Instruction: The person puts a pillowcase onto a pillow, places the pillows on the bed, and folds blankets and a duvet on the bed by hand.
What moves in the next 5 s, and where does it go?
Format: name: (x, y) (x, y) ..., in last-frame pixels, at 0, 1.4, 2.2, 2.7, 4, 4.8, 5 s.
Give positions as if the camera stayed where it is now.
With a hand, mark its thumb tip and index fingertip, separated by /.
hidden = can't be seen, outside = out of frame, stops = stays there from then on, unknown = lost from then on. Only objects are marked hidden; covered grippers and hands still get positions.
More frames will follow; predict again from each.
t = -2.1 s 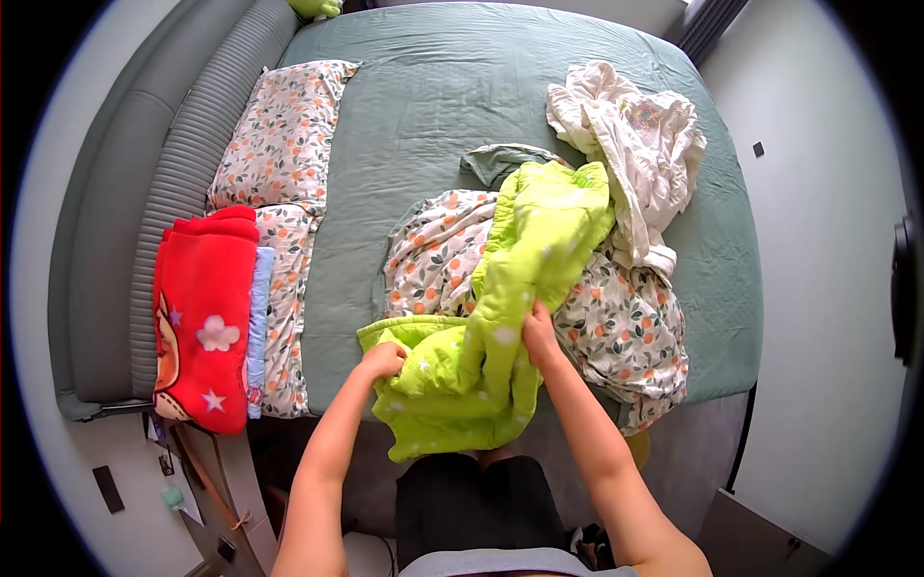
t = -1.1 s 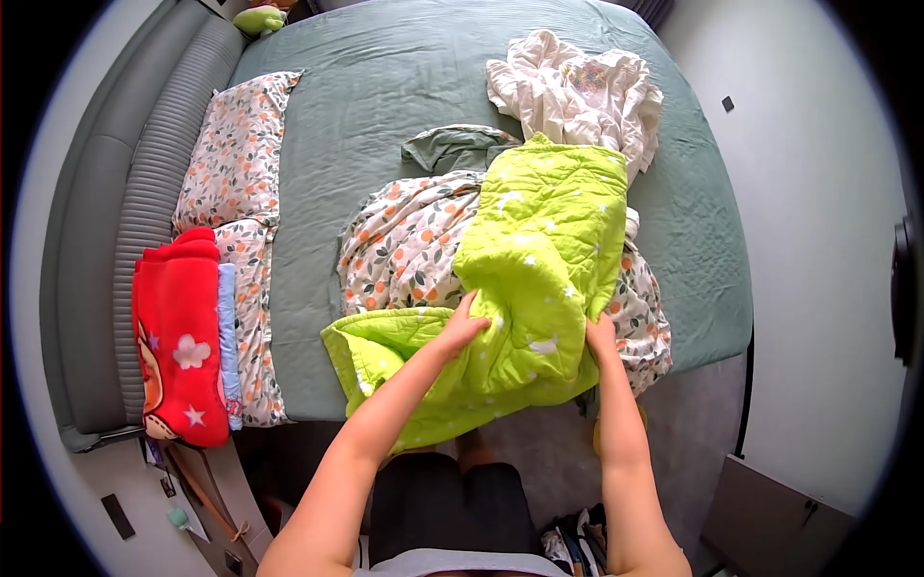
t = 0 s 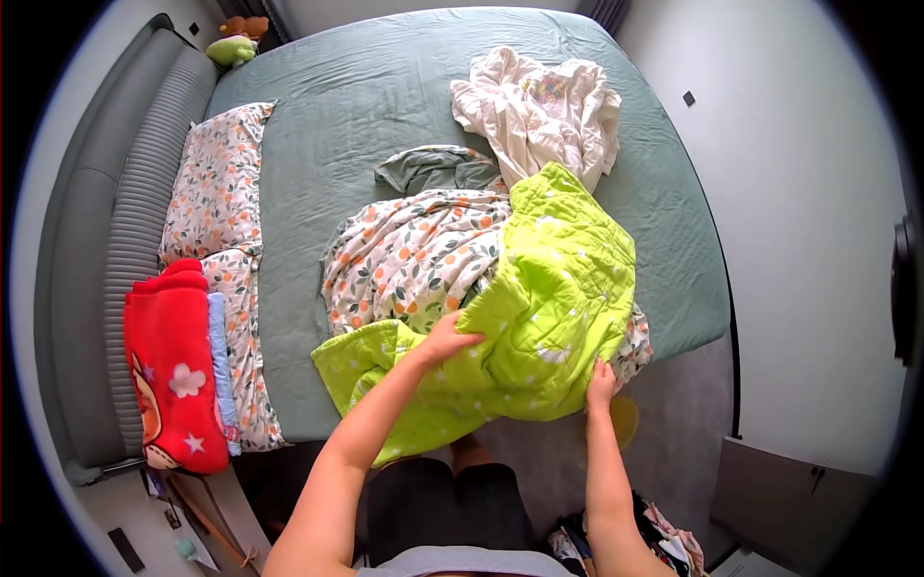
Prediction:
lime green quilted blanket: (520, 317) (305, 428) (157, 404) (197, 419) (251, 245) (277, 299) (338, 337)
left hand: (478, 336)/(479, 319) (205, 408)/(209, 399) (65, 387)/(70, 368) (94, 398)/(102, 394) (186, 359)/(179, 349) (202, 363)/(202, 346) (274, 419)/(277, 404)
right hand: (599, 360)/(593, 366) (451, 405)/(416, 391) (340, 283)/(318, 272) (355, 326)/(347, 314) (448, 232)/(447, 233) (504, 280)/(504, 265) (504, 361)/(505, 357)

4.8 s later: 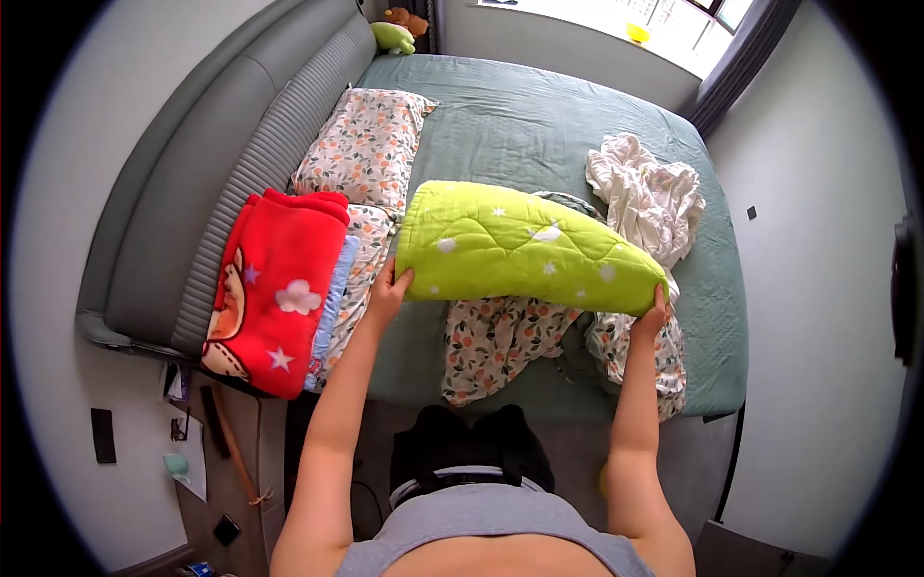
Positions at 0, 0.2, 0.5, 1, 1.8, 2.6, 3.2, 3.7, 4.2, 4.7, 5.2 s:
lime green quilted blanket: (523, 250) (513, 303) (510, 312) (508, 297) (504, 305) (526, 202) (534, 312) (529, 312) (538, 307) (531, 300) (396, 149)
left hand: (410, 273)/(413, 261) (419, 355)/(425, 344) (433, 386)/(429, 386) (431, 328)/(424, 329) (433, 306)/(430, 316) (422, 231)/(423, 227) (463, 335)/(458, 337) (462, 324)/(448, 322) (495, 300)/(495, 258) (481, 297)/(476, 277) (341, 160)/(328, 146)
right hand: (660, 287)/(656, 281) (621, 352)/(618, 353) (584, 373)/(587, 377) (586, 287)/(588, 287) (572, 285)/(573, 304) (643, 208)/(632, 209) (608, 300)/(608, 301) (600, 287)/(606, 291) (597, 304)/(625, 296) (521, 336)/(541, 337) (406, 160)/(432, 154)

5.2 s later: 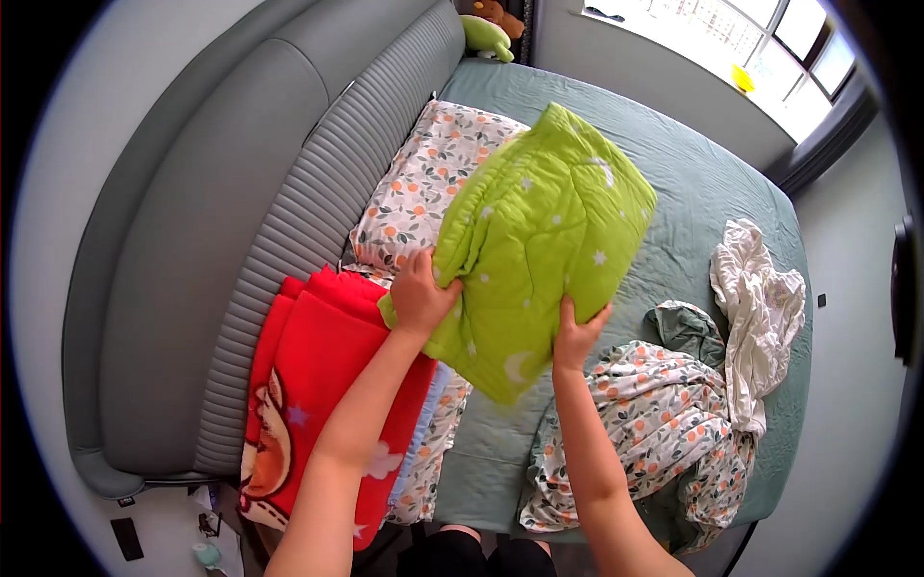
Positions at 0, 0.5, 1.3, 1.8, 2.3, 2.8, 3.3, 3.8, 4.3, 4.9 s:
lime green quilted blanket: (531, 248) (420, 206) (436, 211) stops
orange fruit-print duvet cover: (650, 426) (650, 426) (650, 426) (665, 431) (673, 438) (649, 427) (648, 420) (658, 423) (642, 421) (659, 446)
white duvet: (756, 314) (756, 314) (756, 314) (756, 314) (756, 314) (756, 314) (756, 314) (753, 324) (775, 361) (787, 388)
left hand: (455, 280)/(434, 253) (368, 291)/(369, 267) (614, 445)/(618, 424) (653, 464)/(655, 445) (632, 468)/(639, 457) (615, 478)/(603, 454) (738, 453)/(749, 416) (719, 472)/(725, 463) (696, 449)/(706, 432) (774, 511)/(776, 501)
right hand: (568, 303)/(604, 295) (419, 304)/(418, 287) (655, 478)/(665, 470) (693, 507)/(716, 490) (687, 496)/(688, 490) (621, 510)/(621, 501) (758, 452)/(764, 445) (761, 408)/(761, 406) (725, 524)/(722, 522) (771, 548)/(767, 541)

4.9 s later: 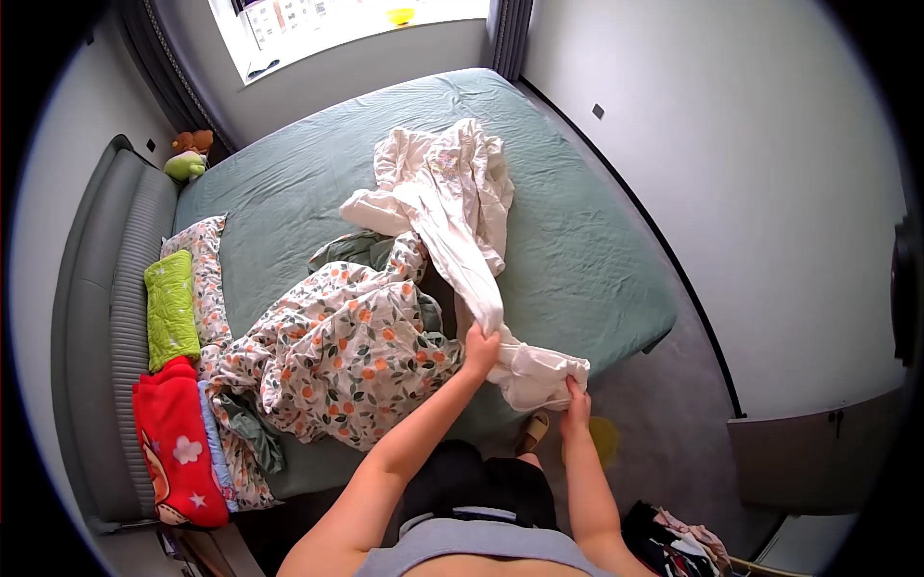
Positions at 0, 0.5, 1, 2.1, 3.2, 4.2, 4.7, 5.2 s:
white duvet: (450, 216) (517, 256) (519, 266) (508, 257) (516, 244) (540, 244) (529, 243) (531, 260)
left hand: (495, 336)/(496, 324) (574, 354)/(573, 359) (589, 294)/(594, 283) (482, 327)/(484, 318) (529, 343)/(531, 329) (547, 231)/(536, 230) (620, 322)/(623, 298) (536, 333)/(538, 334)
right hand: (569, 377)/(559, 371) (617, 363)/(606, 359) (655, 351)/(647, 352) (600, 323)/(594, 318) (588, 253)/(584, 253) (625, 295)/(622, 299) (597, 301)/(587, 305) (649, 290)/(635, 283)

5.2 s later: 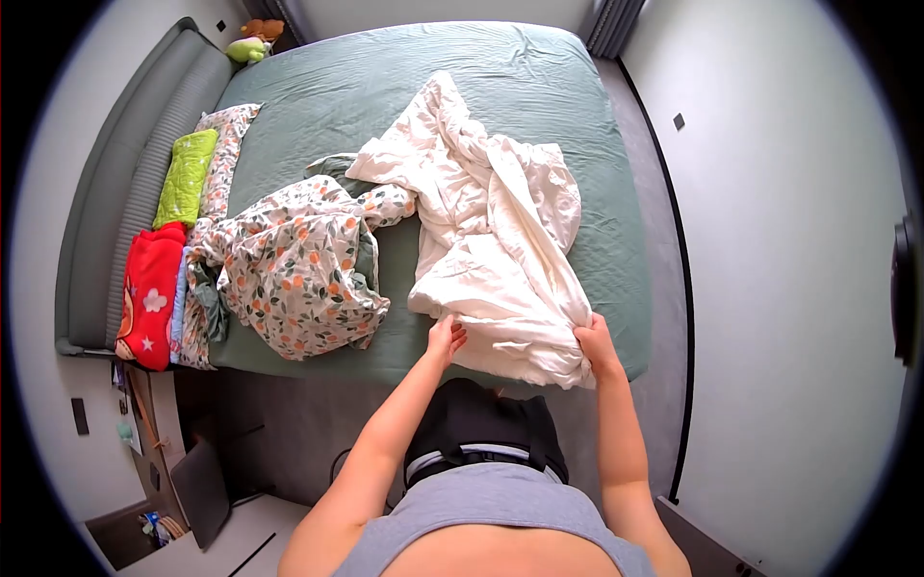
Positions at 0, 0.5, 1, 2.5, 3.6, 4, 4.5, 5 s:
white duvet: (491, 238) (505, 263) (526, 266) (480, 235) (504, 246) (506, 242) (472, 267) (475, 257)
left hand: (449, 315)/(456, 316) (374, 260)/(376, 258) (541, 245)/(536, 251) (380, 277)/(376, 281) (493, 293)/(469, 285) (478, 295)/(475, 292) (442, 395)/(450, 389) (418, 362)/(426, 354)
right hand: (574, 331)/(564, 315) (633, 418)/(630, 397) (622, 429)/(614, 422) (592, 386)/(583, 385) (500, 355)/(498, 344) (507, 330)/(505, 330) (484, 300)/(496, 287) (547, 312)/(551, 309)

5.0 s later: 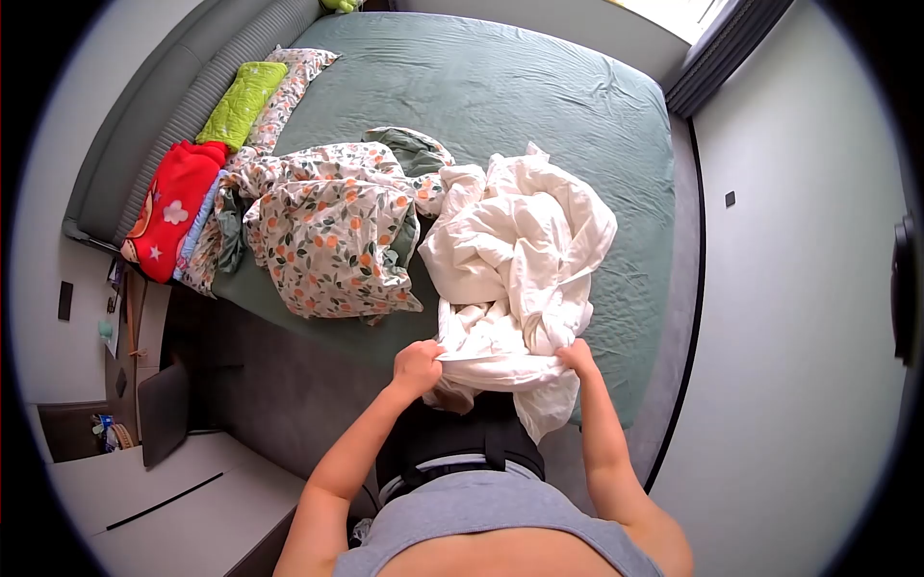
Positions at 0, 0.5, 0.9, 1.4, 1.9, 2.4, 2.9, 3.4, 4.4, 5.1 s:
white duvet: (515, 274) (476, 277) (477, 282) (472, 289) (483, 282) (553, 265) (523, 308) (495, 302) (514, 283) (520, 319)
left hand: (435, 360)/(444, 354) (359, 346)/(357, 320) (346, 366)/(355, 343) (338, 331)/(346, 319) (360, 306)/(369, 307) (362, 184)/(378, 190) (335, 239)/(356, 235) (372, 302)/(379, 306) (351, 261)/(362, 259) (392, 385)/(398, 369)
right hand: (563, 347)/(567, 344) (482, 291)/(489, 274) (569, 296)/(589, 289) (494, 325)/(489, 324) (561, 299)/(553, 296) (702, 338)/(689, 324) (674, 383)/(644, 375) (563, 333)/(559, 330) (612, 310)/(600, 304) (593, 434)/(595, 430)

